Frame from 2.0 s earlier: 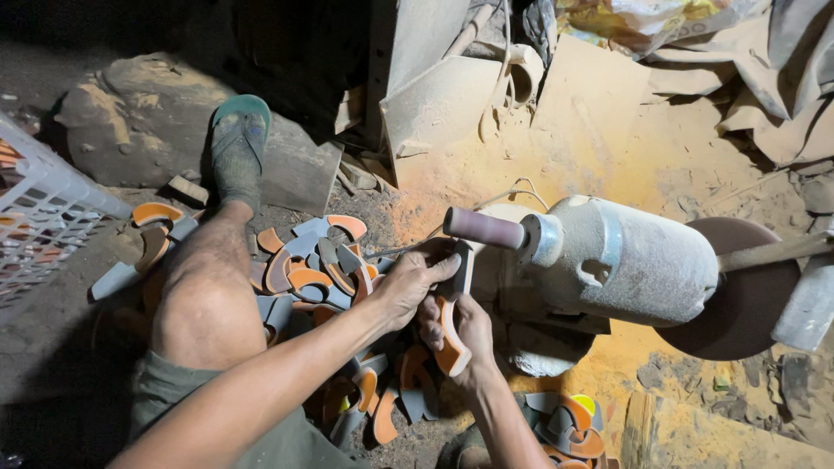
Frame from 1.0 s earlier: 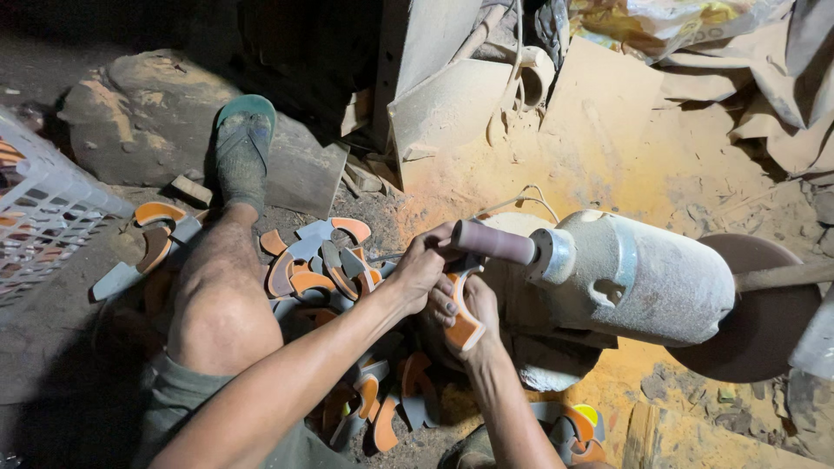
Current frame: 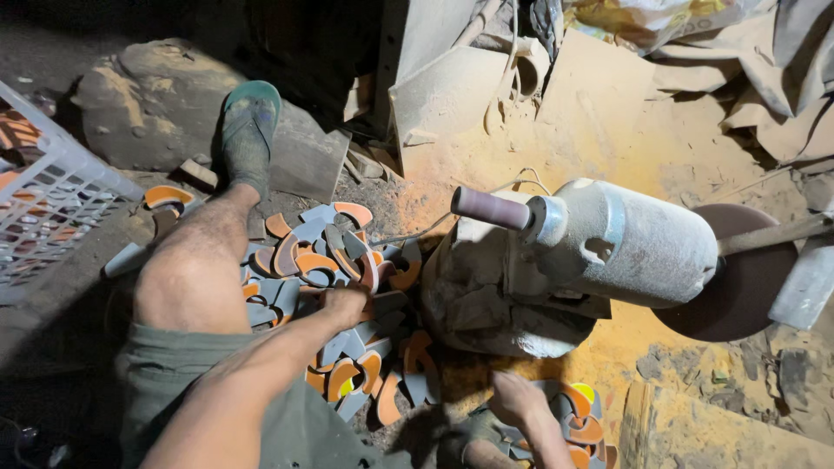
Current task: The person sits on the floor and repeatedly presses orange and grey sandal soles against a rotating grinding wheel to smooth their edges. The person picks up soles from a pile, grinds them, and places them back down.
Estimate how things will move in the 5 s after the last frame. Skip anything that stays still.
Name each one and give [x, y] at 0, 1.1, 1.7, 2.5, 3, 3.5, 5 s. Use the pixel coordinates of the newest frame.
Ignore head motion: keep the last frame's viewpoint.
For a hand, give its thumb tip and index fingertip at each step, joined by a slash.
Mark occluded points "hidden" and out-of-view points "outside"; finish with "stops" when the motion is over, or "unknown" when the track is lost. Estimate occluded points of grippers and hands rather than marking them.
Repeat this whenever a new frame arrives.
curved orange and grey sole piece: [370, 306] [453, 263] [452, 263] [451, 250] [462, 197] [451, 243] [450, 261]
left hand: [357, 306]/[362, 293] [450, 243]/[463, 238] [452, 238]/[465, 235] [447, 217]/[454, 211] [452, 182]/[456, 186] [447, 207]/[453, 207] [453, 242]/[460, 226]
right hand: [494, 399]/[494, 385] [428, 293]/[428, 284] [431, 296]/[431, 286] [430, 277]/[434, 277] [443, 242]/[442, 256] [429, 268]/[429, 267] [402, 280]/[406, 270]

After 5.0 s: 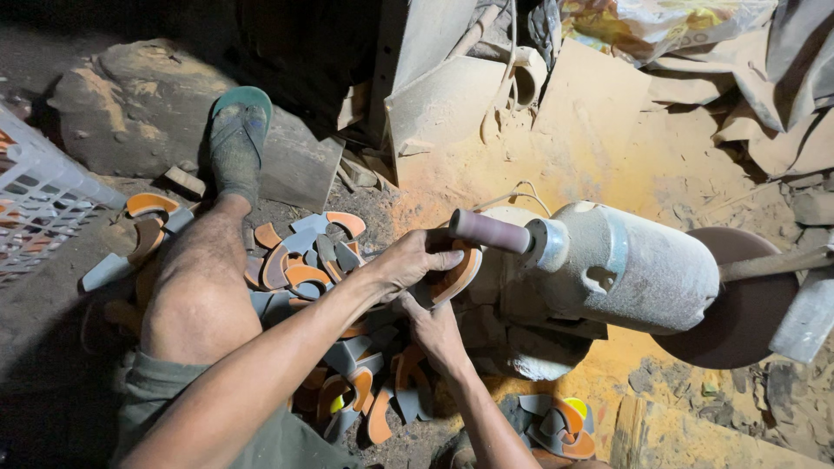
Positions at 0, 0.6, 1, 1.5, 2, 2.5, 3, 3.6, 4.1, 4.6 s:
curved orange and grey sole piece: [455, 278] [462, 214] [466, 211] [453, 270] [447, 292] [443, 288] [449, 275] [463, 215] [447, 294] [463, 294]
left hand: [459, 260]/[466, 242] [454, 200]/[459, 203] [455, 197]/[448, 194] [450, 239]/[460, 232] [461, 266]/[466, 263] [459, 257]/[462, 253] [450, 240]/[457, 239] [452, 196]/[456, 201] [447, 256]/[455, 254] [450, 254]/[473, 253]
right hand: [404, 296]/[408, 284] [436, 275]/[439, 284] [443, 274]/[440, 279] [423, 305]/[423, 314] [392, 303]/[397, 290] [389, 292]/[394, 280] [403, 294]/[401, 286] [426, 264]/[421, 266] [401, 316]/[402, 314] [475, 312]/[464, 314]

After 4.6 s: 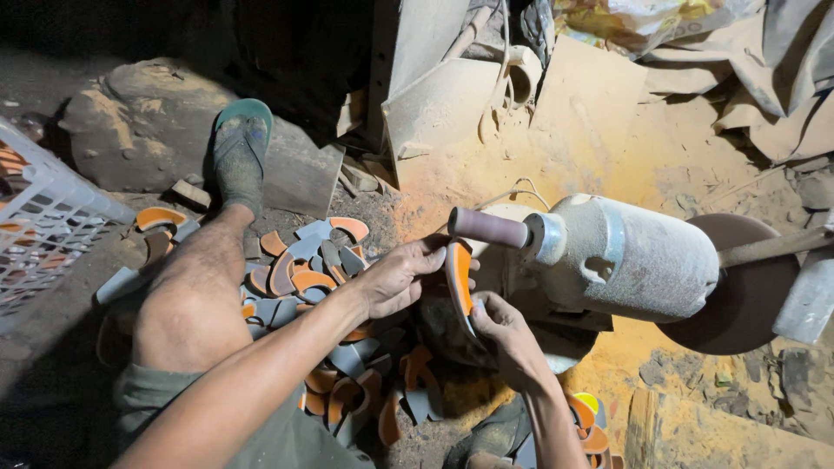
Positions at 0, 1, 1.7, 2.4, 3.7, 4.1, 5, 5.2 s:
curved orange and grey sole piece: [460, 289] [471, 281] [462, 248] [467, 278] [458, 260] [460, 253] [464, 290] [469, 285]
left hand: [445, 250]/[468, 248] [452, 245]/[468, 238] [450, 191]/[462, 187] [448, 242]/[462, 230] [453, 194]/[450, 204] [455, 185]/[455, 195] [453, 255]/[473, 261] [462, 259]/[474, 255]
right hand: [472, 307]/[463, 310] [489, 289]/[482, 305] [475, 262]/[462, 266] [484, 283]/[475, 300] [467, 261]/[454, 272] [468, 264]/[456, 271] [475, 308]/[455, 314] [483, 302]/[458, 302]

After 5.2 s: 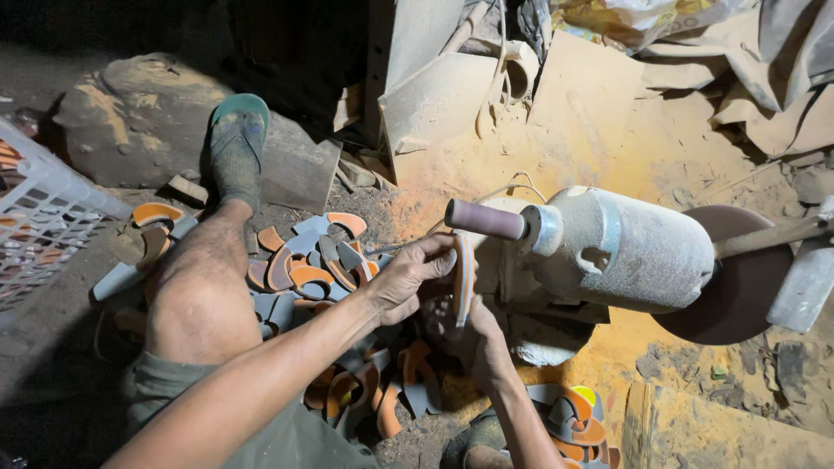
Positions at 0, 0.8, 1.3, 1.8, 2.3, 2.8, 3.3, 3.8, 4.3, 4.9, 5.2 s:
curved orange and grey sole piece: [464, 279] [445, 286] [446, 277] [446, 281] [445, 286] [457, 242] [473, 198] [477, 197] [462, 238] [459, 245] [461, 260]
left hand: [457, 252]/[469, 249] [441, 251]/[450, 264] [447, 230]/[458, 232] [446, 247]/[452, 261] [447, 244]/[458, 262] [445, 227]/[455, 232] [451, 211]/[461, 207] [452, 213]/[464, 211] [436, 249]/[449, 246] [450, 237]/[462, 228] [445, 253]/[456, 257]
right hand: [478, 296]/[453, 296] [463, 258]/[439, 272] [456, 259]/[444, 267] [465, 253]/[443, 271] [465, 267]/[436, 285] [430, 267]/[430, 274] [440, 246]/[438, 266] [442, 254]/[439, 268] [437, 273]/[437, 283] [445, 268]/[464, 277] [446, 279]/[465, 287]

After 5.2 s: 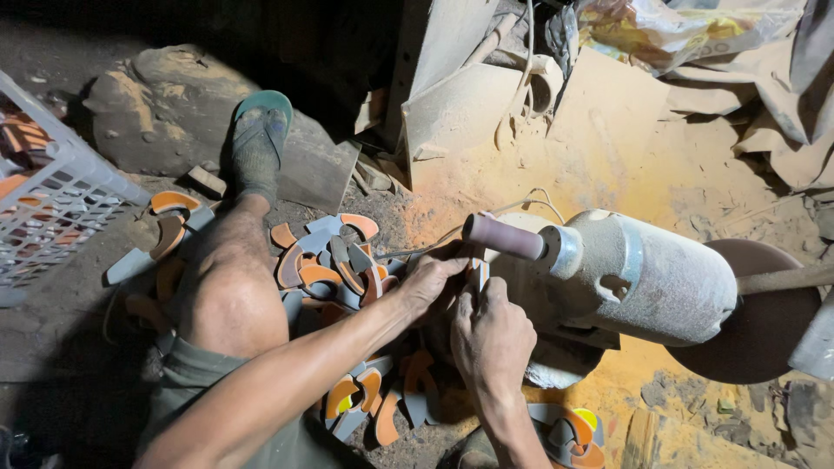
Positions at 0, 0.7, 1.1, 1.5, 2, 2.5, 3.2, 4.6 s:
curved orange and grey sole piece: [481, 271] [488, 269] [476, 275] [492, 262] [473, 259] [482, 264] [485, 253] [483, 253]
left hand: [464, 262]/[474, 266] [469, 261]/[481, 252] [460, 260]/[464, 268] [474, 246]/[485, 240] [458, 250]/[465, 247] [465, 257]/[478, 262] [471, 230]/[484, 226] [470, 228]/[472, 224]
right hand: [467, 291]/[485, 300] [471, 290]/[487, 303] [476, 301]/[477, 305] [483, 277]/[482, 278] [477, 282]/[475, 283] [483, 288]/[482, 291] [475, 267]/[474, 263] [472, 267]/[472, 264]

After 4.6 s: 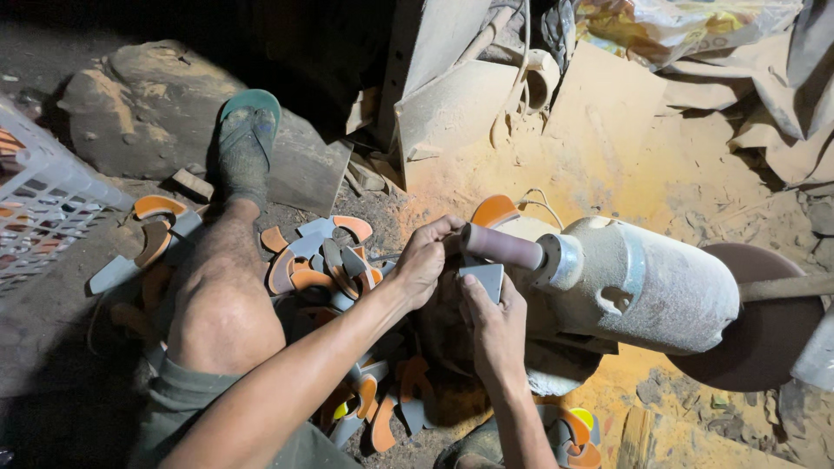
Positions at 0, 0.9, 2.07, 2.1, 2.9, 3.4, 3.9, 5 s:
curved orange and grey sole piece: [481, 263] [487, 258] [473, 270] [474, 269] [465, 282] [473, 266] [465, 275] [463, 275]
left hand: [467, 237]/[469, 233] [469, 243]/[476, 233] [471, 196]/[486, 200] [471, 193]/[487, 197] [464, 211]/[476, 221] [463, 189]/[479, 191] [464, 201]/[475, 207] [469, 206]/[479, 232]
right hand: [470, 279]/[469, 275] [475, 278]/[481, 271] [486, 281]/[469, 292] [488, 279]/[472, 289] [475, 297]/[458, 293] [486, 279]/[481, 287] [472, 290]/[458, 286] [470, 288]/[453, 285]

